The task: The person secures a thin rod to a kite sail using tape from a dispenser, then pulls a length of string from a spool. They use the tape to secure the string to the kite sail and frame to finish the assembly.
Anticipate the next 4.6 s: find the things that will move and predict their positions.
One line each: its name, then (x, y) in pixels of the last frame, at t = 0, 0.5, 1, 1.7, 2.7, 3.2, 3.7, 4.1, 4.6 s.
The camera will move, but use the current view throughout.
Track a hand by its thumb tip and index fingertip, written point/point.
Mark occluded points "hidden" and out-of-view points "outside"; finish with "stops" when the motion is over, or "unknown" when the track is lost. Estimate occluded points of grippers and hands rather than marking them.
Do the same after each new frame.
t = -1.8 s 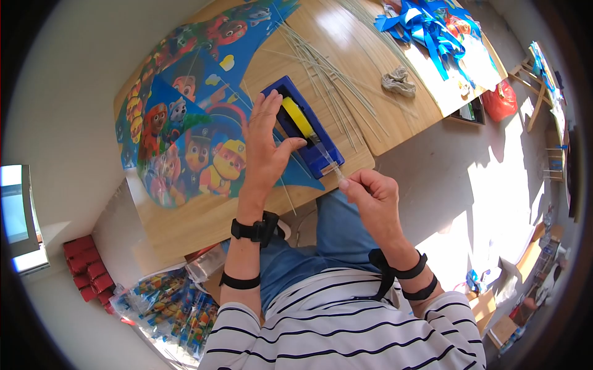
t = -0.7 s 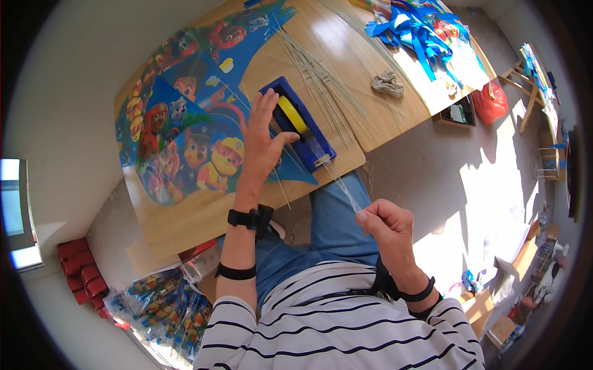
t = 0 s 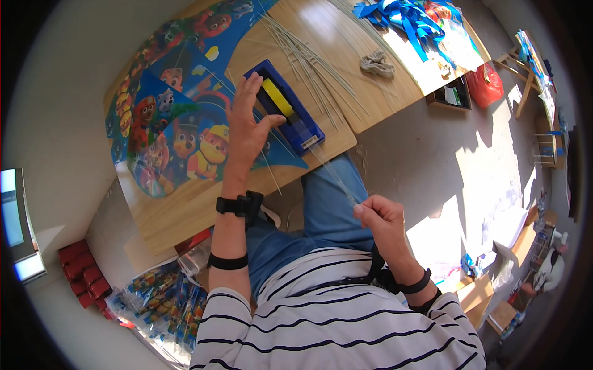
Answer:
short strip of clear tape: (336, 178) (336, 181) (332, 164) (364, 174) (342, 175) (334, 163) (320, 176) hidden hidden
left hand: (279, 119)/(262, 79) (278, 119)/(262, 78) (282, 128)/(274, 116) (301, 144)/(297, 142) (343, 160)/(348, 146) (322, 148)/(325, 122) (323, 143)/(331, 115) (361, 163)/(385, 139) (373, 140)/(395, 116)
right hand: (358, 208)/(360, 216) (357, 209)/(354, 213) (357, 162)/(353, 159) (367, 154)/(368, 154) (350, 178)/(351, 168) (342, 167)/(346, 153) (336, 192)/(335, 172) (333, 176)/(361, 72) (372, 161)/(389, 67)

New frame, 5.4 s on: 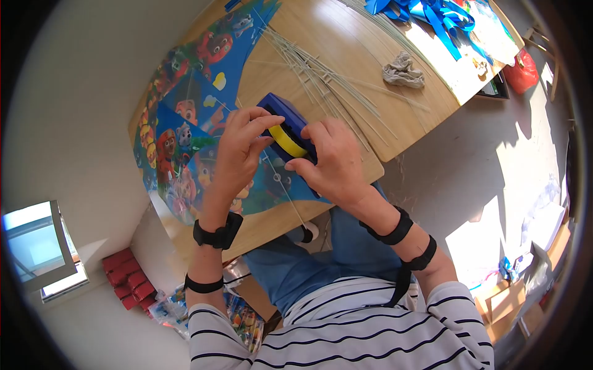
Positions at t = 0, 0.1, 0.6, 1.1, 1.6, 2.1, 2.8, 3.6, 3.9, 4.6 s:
blue tape dispenser with yellow roll: (292, 139) (292, 137) (289, 135) (290, 136) (288, 137) (292, 141) (314, 86) (326, 23) stops
thin white rod: (272, 166) (272, 166) (272, 166) (272, 166) (272, 166) (272, 166) (272, 166) (272, 166) (272, 166) (259, 165)
left hand: (267, 140)/(281, 121) (269, 140)/(284, 121) (271, 138)/(281, 123) (270, 135)/(279, 119) (270, 133)/(276, 119) (259, 132)/(263, 108) (249, 179)/(243, 173) (266, 163)/(261, 164) (262, 162)/(258, 164) (249, 181)/(246, 177)
right hand: (298, 162)/(308, 138) (296, 159)/(305, 137) (297, 153)/(299, 141) (296, 154)/(302, 142) (294, 155)/(302, 144) (289, 159)/(303, 125) (294, 73)/(302, 50) (295, 1)/outside (293, 122)/(305, 112) (292, 197)/(294, 195)

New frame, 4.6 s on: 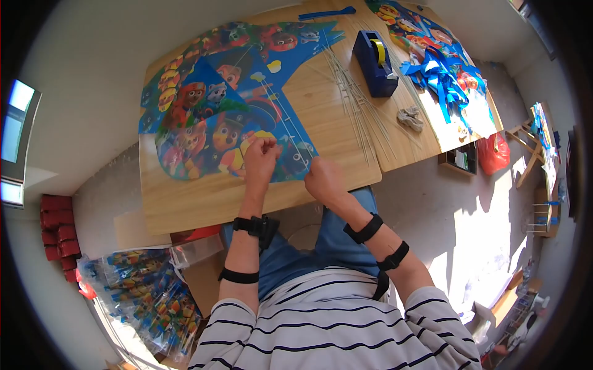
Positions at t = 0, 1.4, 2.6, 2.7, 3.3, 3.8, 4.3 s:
long strip of clear tape: hidden (394, 79) (448, 145) (455, 165) (452, 193) (444, 184) (444, 188)
thin white rod: (292, 139) (305, 162) (389, 158) (398, 160) (418, 173) (420, 177) (412, 174)
left hand: (279, 147)/(276, 144) (297, 150)/(299, 151) (389, 145)/(390, 149) (396, 148)/(398, 151) (420, 158)/(421, 160) (419, 160)/(420, 162) (412, 157)/(413, 159)
right hand: (312, 173)/(314, 172) (397, 74)/(396, 71) (466, 207)/(462, 208) (469, 224)/(465, 226) (457, 260)/(454, 262) (451, 259)/(450, 261) (451, 258)/(450, 259)

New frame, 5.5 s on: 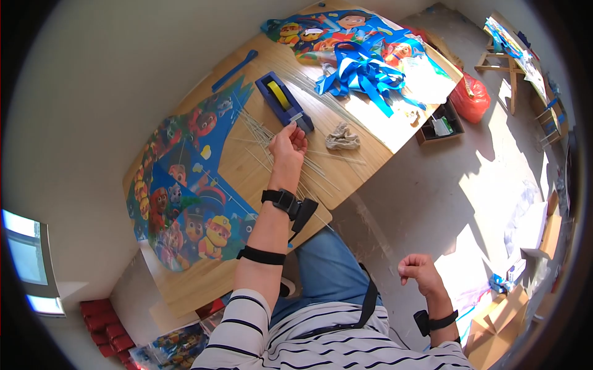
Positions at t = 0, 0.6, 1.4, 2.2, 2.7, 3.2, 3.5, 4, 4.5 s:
long strip of clear tape: (357, 205) (355, 209) (276, 251) (210, 228) (204, 223) (263, 234) (280, 222) (290, 220) (288, 218)
left hand: (293, 123)/(292, 126) (303, 133)/(296, 134) (158, 235)/(155, 234) (141, 182)/(139, 180) (141, 178)/(140, 176) (200, 189)/(198, 188) (213, 187)/(210, 185) (219, 186)/(218, 183) (222, 187)/(221, 184)
right hand: (400, 269)/(401, 271) (400, 270)/(400, 270) (373, 273)/(373, 270) (286, 258)/(287, 256) (268, 254)/(268, 251) (340, 272)/(345, 270) (360, 261)/(366, 259) (371, 254)/(376, 254) (376, 253)/(380, 253)

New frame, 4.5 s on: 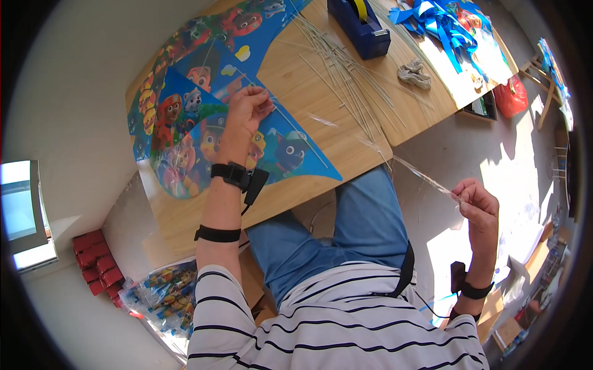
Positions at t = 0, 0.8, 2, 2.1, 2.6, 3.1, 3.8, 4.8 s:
long strip of clear tape: (366, 142) (353, 141) (280, 127) (274, 125) (266, 115) (269, 111) (269, 112) (272, 103)
left hand: (264, 93)/(263, 90) (251, 86)/(248, 84) (210, 57)/(207, 55) (205, 57)/(202, 55) (200, 52)/(197, 50) (203, 49)/(201, 47) (203, 52)/(202, 50) (215, 54)/(213, 52)
right hand: (464, 207)/(465, 209) (451, 208)/(453, 210) (350, 184)/(351, 183) (344, 183)/(347, 180) (335, 173)/(337, 169) (334, 168)/(338, 166) (333, 166)/(335, 164) (331, 168)/(334, 164)

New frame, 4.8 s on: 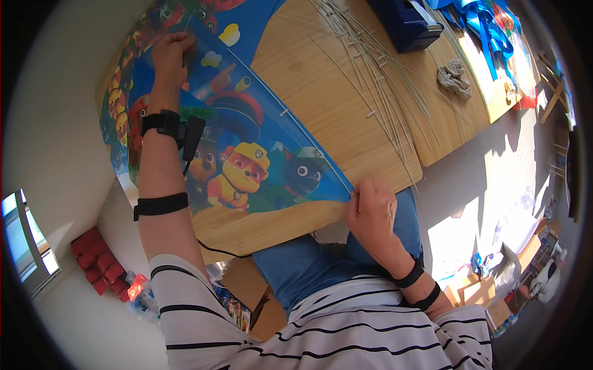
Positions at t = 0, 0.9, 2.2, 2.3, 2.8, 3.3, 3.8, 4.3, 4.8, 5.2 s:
long strip of clear tape: (276, 109) (269, 111) (256, 134) (255, 136) (234, 177) (279, 320) (297, 327) outside outside outside
thin white kite spar with connector: (284, 113) (290, 108) (293, 108) (293, 108) (293, 108) (293, 108) (293, 108) (293, 108) (296, 110) (294, 113)
left hand: (192, 38)/(188, 36) (183, 35)/(178, 34) (149, 56)/(145, 53) (143, 59)/(138, 56) (92, 109)/(88, 105) unknown
right hand: (354, 196)/(359, 193) (356, 196)/(361, 195) (358, 195)/(363, 197) (359, 197)/(363, 197) (360, 200)/(363, 202) (357, 199)/(362, 200) (361, 208)/(364, 194) (357, 148)/(359, 138) (310, 115)/(313, 111) (310, 119)/(312, 117)

